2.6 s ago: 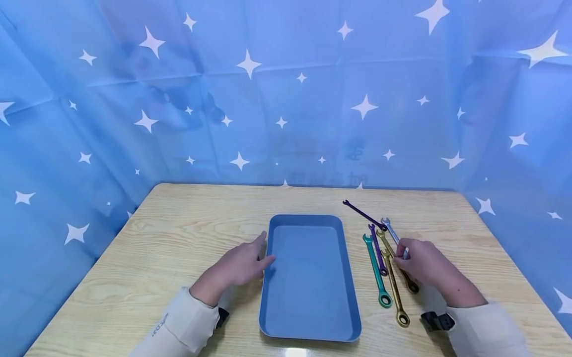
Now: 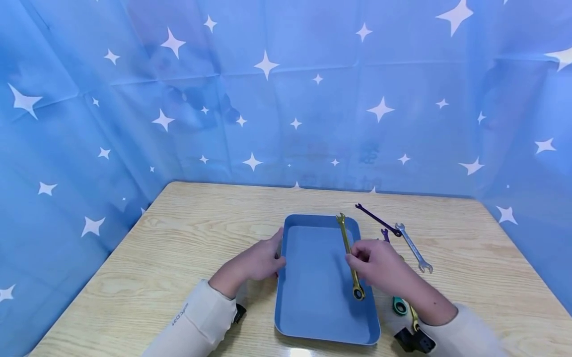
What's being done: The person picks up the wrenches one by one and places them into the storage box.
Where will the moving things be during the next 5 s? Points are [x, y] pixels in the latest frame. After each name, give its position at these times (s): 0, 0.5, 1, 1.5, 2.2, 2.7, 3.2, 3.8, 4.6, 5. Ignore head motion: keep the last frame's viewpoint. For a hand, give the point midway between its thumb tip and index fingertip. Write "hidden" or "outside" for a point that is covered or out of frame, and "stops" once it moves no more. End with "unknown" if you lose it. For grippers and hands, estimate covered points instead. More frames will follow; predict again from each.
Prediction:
yellow-gold ratchet wrench: [349, 256] [343, 264] [336, 273] [334, 282] [336, 288] stops
right hand: [357, 264] [350, 275] [343, 280] [340, 288] [342, 292] [342, 291] [340, 282] [365, 256] [387, 258] [393, 263]

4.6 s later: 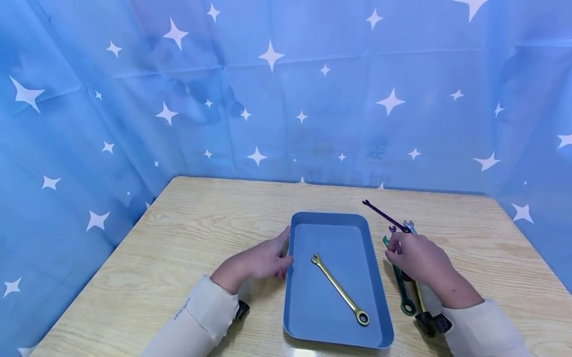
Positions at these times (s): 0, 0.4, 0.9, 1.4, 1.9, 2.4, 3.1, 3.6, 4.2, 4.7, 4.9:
teal ratchet wrench: [399, 274] [399, 274] [396, 274] [393, 275] [394, 274] [396, 274] [391, 266] [387, 253] [381, 248] [372, 253] [369, 256]
right hand: [395, 257] [401, 262] [402, 269] [400, 271] [399, 273] [400, 273] [394, 265] [391, 250] [385, 245] [376, 252] [374, 255]

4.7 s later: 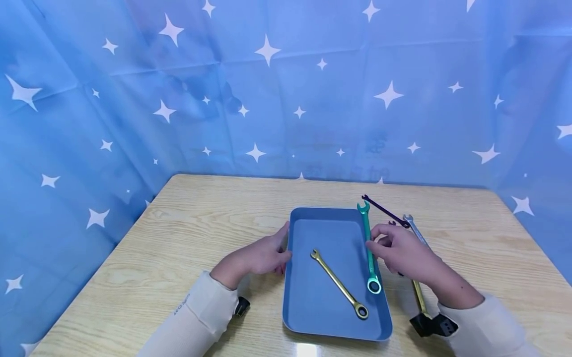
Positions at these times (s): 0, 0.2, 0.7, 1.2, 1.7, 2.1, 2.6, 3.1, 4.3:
teal ratchet wrench: [369, 247] [367, 250] [364, 258] [360, 264] [358, 274] [357, 277] [356, 276] stops
right hand: [374, 246] [372, 250] [370, 258] [366, 265] [362, 273] [361, 276] [360, 275] [359, 274] [386, 243]

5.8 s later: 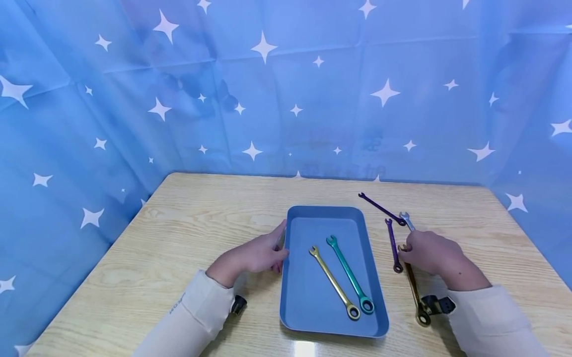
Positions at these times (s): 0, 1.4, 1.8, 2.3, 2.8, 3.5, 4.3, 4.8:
large dark-gold ratchet wrench: [412, 283] [409, 282] [403, 274] [398, 264] [393, 254] [374, 251] [367, 251] [364, 253]
right hand: [414, 261] [407, 263] [399, 255] [395, 243] [394, 231] [382, 231] [374, 237] [368, 240]

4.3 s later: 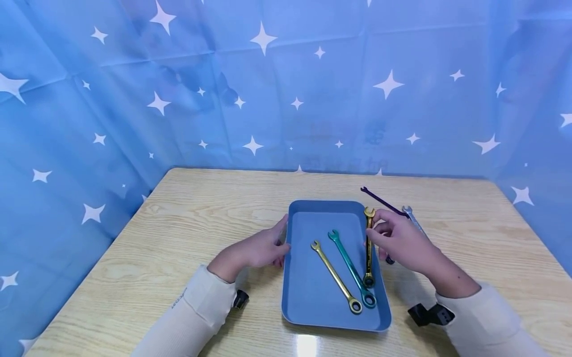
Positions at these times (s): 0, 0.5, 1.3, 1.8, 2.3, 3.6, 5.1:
large dark-gold ratchet wrench: [369, 247] [366, 248] [362, 257] [361, 270] stops
right hand: [376, 232] [370, 235] [364, 242] [359, 254] [358, 251] [382, 232] [400, 257]

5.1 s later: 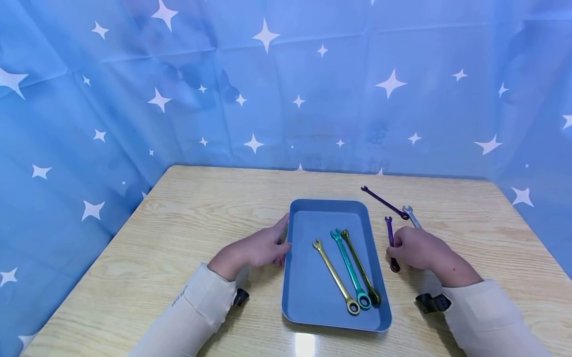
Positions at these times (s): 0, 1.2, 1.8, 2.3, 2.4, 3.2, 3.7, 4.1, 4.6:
purple ratchet wrench: [391, 244] [393, 239] [387, 224] [380, 218] [379, 219] [362, 226] [354, 231] [346, 240] [342, 247]
right hand: [400, 257] [403, 252] [397, 233] [387, 229] [385, 229] [368, 235] [360, 244] [353, 252] [348, 255]

